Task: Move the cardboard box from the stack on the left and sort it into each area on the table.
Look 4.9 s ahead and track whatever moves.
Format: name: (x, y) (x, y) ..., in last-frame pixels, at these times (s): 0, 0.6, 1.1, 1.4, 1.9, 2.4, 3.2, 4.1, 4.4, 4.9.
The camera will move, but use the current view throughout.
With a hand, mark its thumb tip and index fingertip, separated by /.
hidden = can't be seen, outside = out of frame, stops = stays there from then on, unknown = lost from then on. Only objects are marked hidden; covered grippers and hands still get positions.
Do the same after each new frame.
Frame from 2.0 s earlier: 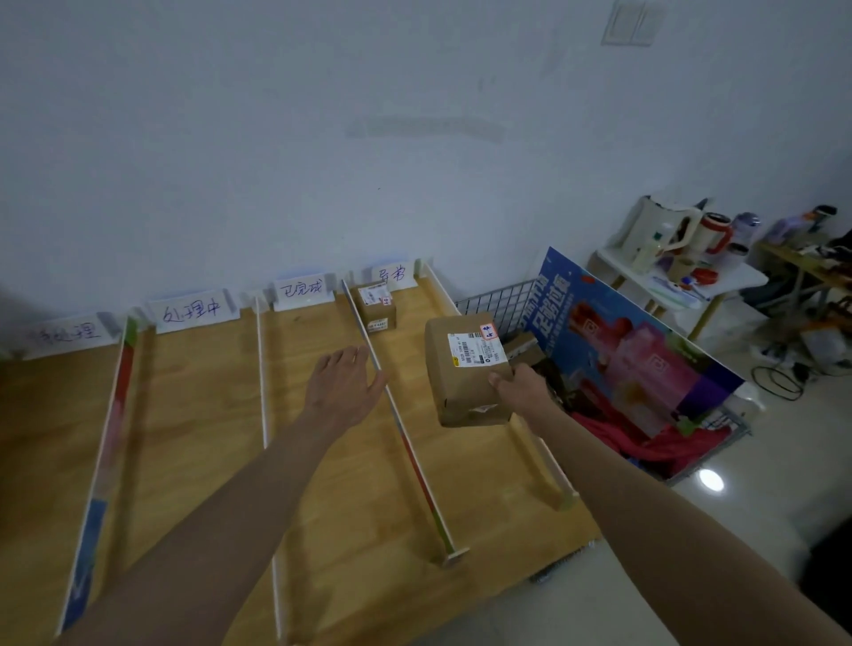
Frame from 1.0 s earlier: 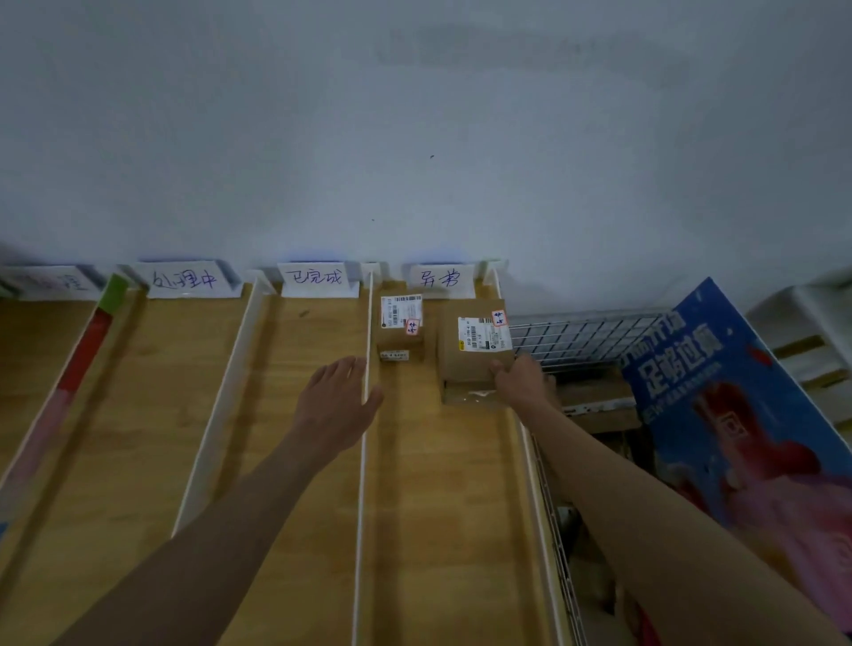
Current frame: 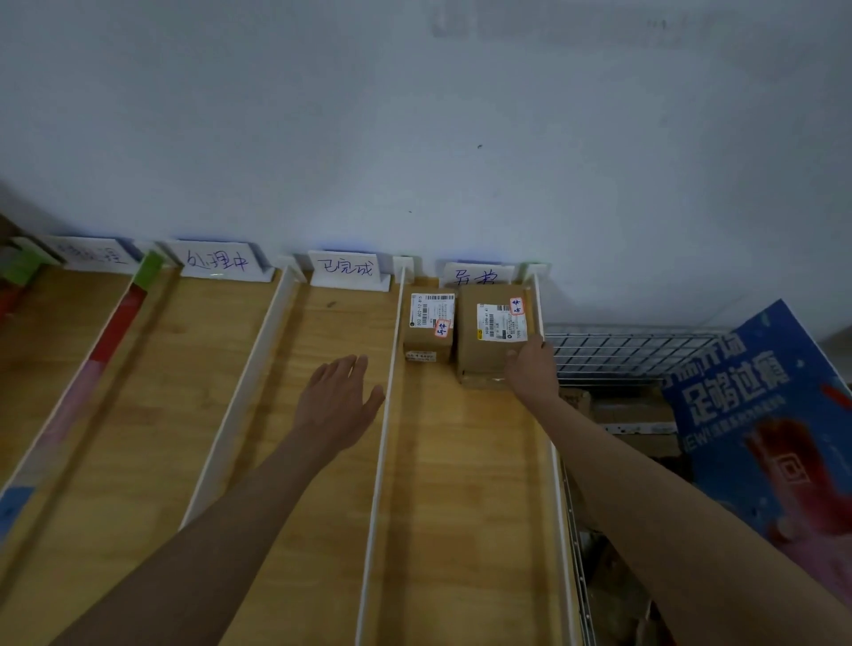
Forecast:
brown box with pale green label: hidden hidden outside outside outside outside outside outside outside (216, 453)
left hand: (378, 382)/(362, 351) (187, 410)/(169, 364) outside outside outside outside outside outside outside (23, 461)/(48, 420)
right hand: (514, 354)/(530, 341) (333, 380)/(356, 333) outside outside outside outside outside outside outside (231, 473)/(268, 473)

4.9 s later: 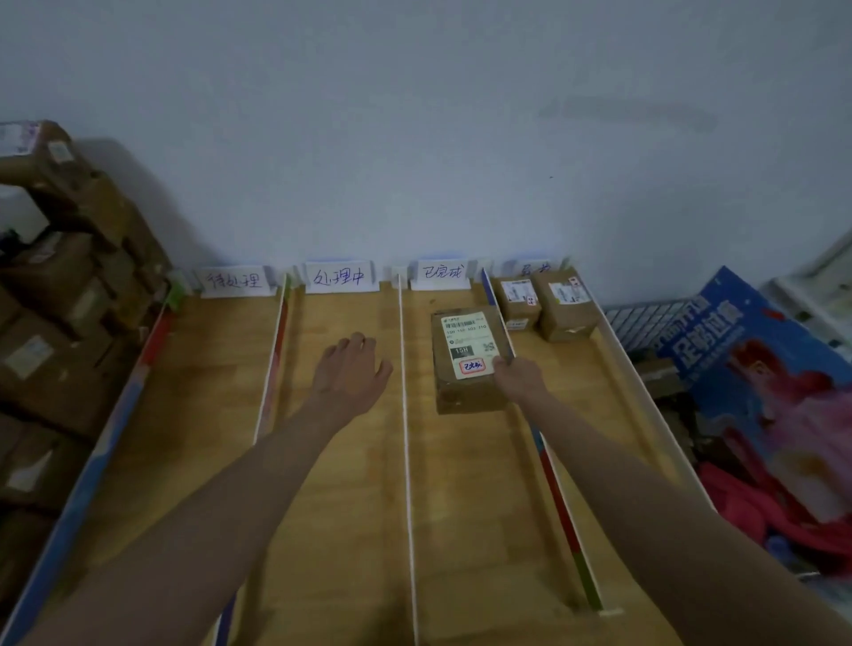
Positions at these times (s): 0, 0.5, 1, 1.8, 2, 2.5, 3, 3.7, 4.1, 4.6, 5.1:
brown box with pale green label: (470, 357) (446, 323) (430, 310) (420, 304) stops
left hand: (387, 356)/(372, 343) (376, 323)/(362, 309) (366, 326)/(354, 316) (357, 327)/(344, 317) (365, 316)/(352, 307) (298, 322)/(284, 315) (61, 376)/(52, 363) outside outside outside outside
right hand: (499, 355)/(501, 367) (467, 322)/(469, 337) (448, 312)/(448, 323) (441, 306)/(447, 313) (445, 304)/(453, 305) (402, 301)/(410, 277) (240, 325)/(254, 303) outside outside outside outside

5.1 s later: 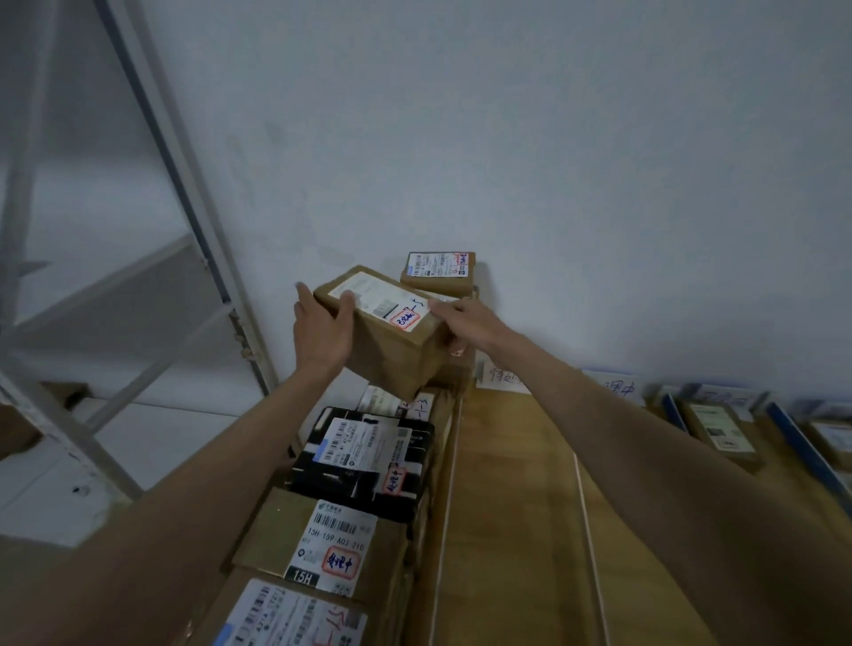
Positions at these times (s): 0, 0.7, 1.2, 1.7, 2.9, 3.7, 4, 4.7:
tall brown box with white label: (385, 328) (629, 426) outside outside (808, 456) (777, 439) (794, 437) (788, 439)
left hand: (347, 289)/(300, 282) (613, 373)/(579, 336) outside/(811, 508) outside (795, 449)/(762, 440) (771, 445)/(742, 429) (784, 442)/(754, 430) (841, 465)/(793, 443)
right hand: (431, 300)/(431, 317) (693, 429)/(692, 446) outside outside outside (832, 440)/(821, 461) outside outside

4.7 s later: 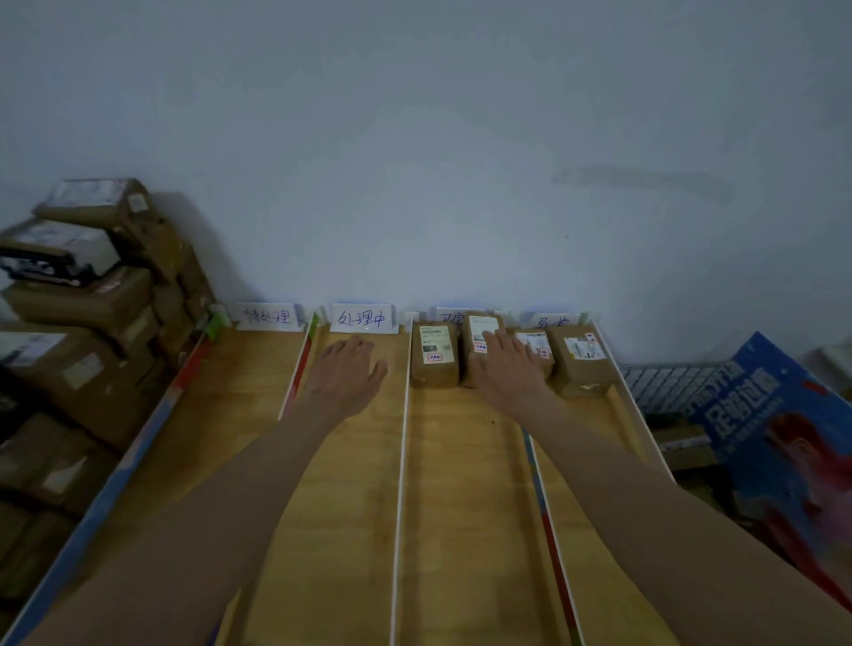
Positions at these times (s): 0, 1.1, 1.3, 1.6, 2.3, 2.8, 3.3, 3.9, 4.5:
black box with white label: (80, 368) (80, 368) (80, 368) (99, 396) (75, 346) (121, 323) (266, 357) (345, 381) (333, 367)
left hand: (383, 357)/(372, 344) outside outside outside outside outside (83, 299)/(102, 283) (237, 366)/(235, 356) (262, 373)/(257, 364)
right hand: (476, 351)/(486, 335) (68, 353)/(111, 337) outside/(37, 342) outside outside outside (177, 365)/(200, 377) (323, 377)/(335, 391) (336, 363)/(338, 374)

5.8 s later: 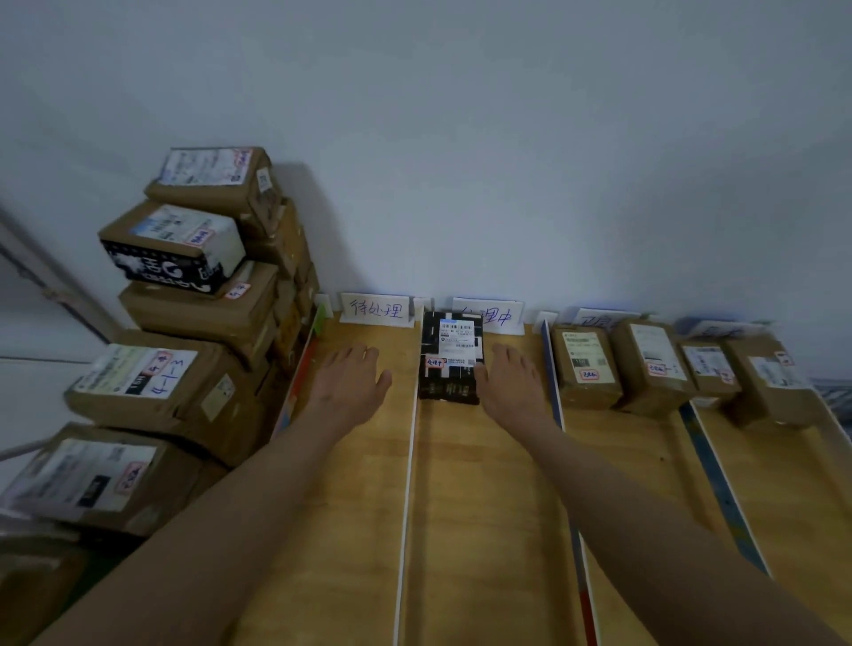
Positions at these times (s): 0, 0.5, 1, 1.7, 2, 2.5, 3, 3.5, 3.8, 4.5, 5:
small brown box with black printed side: (173, 246) (173, 246) (173, 246) (174, 247) (158, 250) (132, 241) (217, 313) (306, 376) (334, 382) (342, 380) (333, 350)
left hand: (389, 366)/(375, 347) (283, 379)/(278, 350) (34, 353)/(39, 331) (108, 249)/(88, 242) (105, 227)/(80, 227) (59, 224)/(52, 213) (160, 318)/(177, 321) (280, 382)/(283, 379) (316, 385)/(315, 381) (328, 382)/(317, 361) (354, 371)/(339, 346)
right hand: (480, 360)/(492, 349) (388, 390)/(421, 358) (180, 364)/(227, 337) (194, 257)/(214, 240) (177, 255)/(202, 233) (122, 238)/(158, 245) (218, 322)/(230, 341) (365, 382)/(383, 373) (400, 377)/(412, 367) (403, 370)/(408, 354) (403, 354)/(412, 335)

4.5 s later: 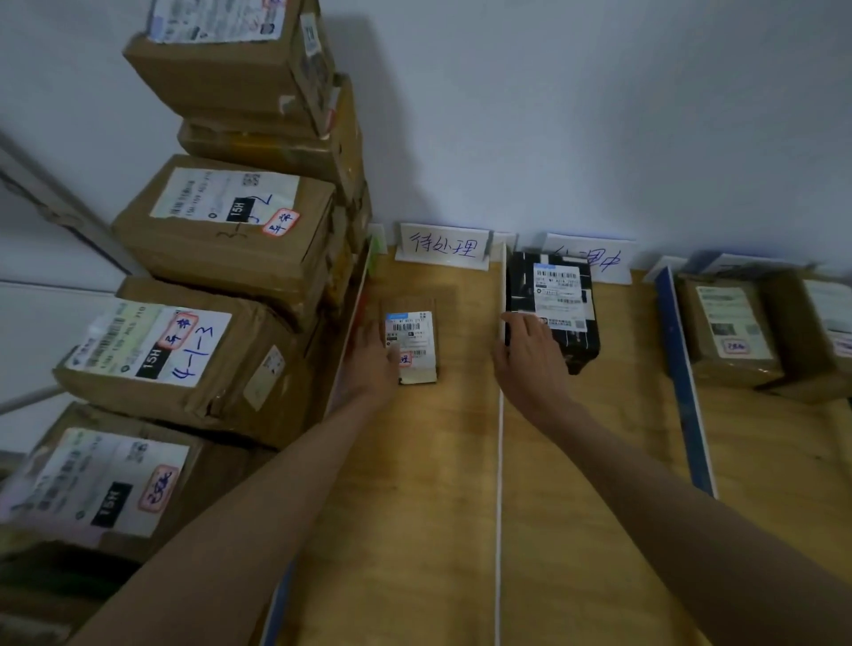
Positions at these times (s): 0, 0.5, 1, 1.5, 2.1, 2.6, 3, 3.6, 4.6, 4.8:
small brown box with black printed side: (409, 340) (397, 301) (395, 277) (388, 294) stops
wide brown box with handwritten 15H label: (226, 224) (226, 224) (226, 224) (226, 224) (226, 224) (226, 226) (222, 208) (213, 199) outside outside
left hand: (395, 344)/(379, 316) (427, 331)/(406, 297) (420, 311)/(401, 279) (462, 315)/(440, 274) (234, 210)/(219, 162) (128, 204)/(111, 189) (125, 189)/(135, 198) (18, 53)/(79, 43) outside outside
right hand: (501, 337)/(504, 315) (500, 315)/(509, 288) (540, 308)/(557, 281) (573, 315)/(594, 280) (398, 259)/(427, 208) (279, 231)/(308, 225) (270, 208)/(299, 203) (276, 196)/(351, 223) outside outside

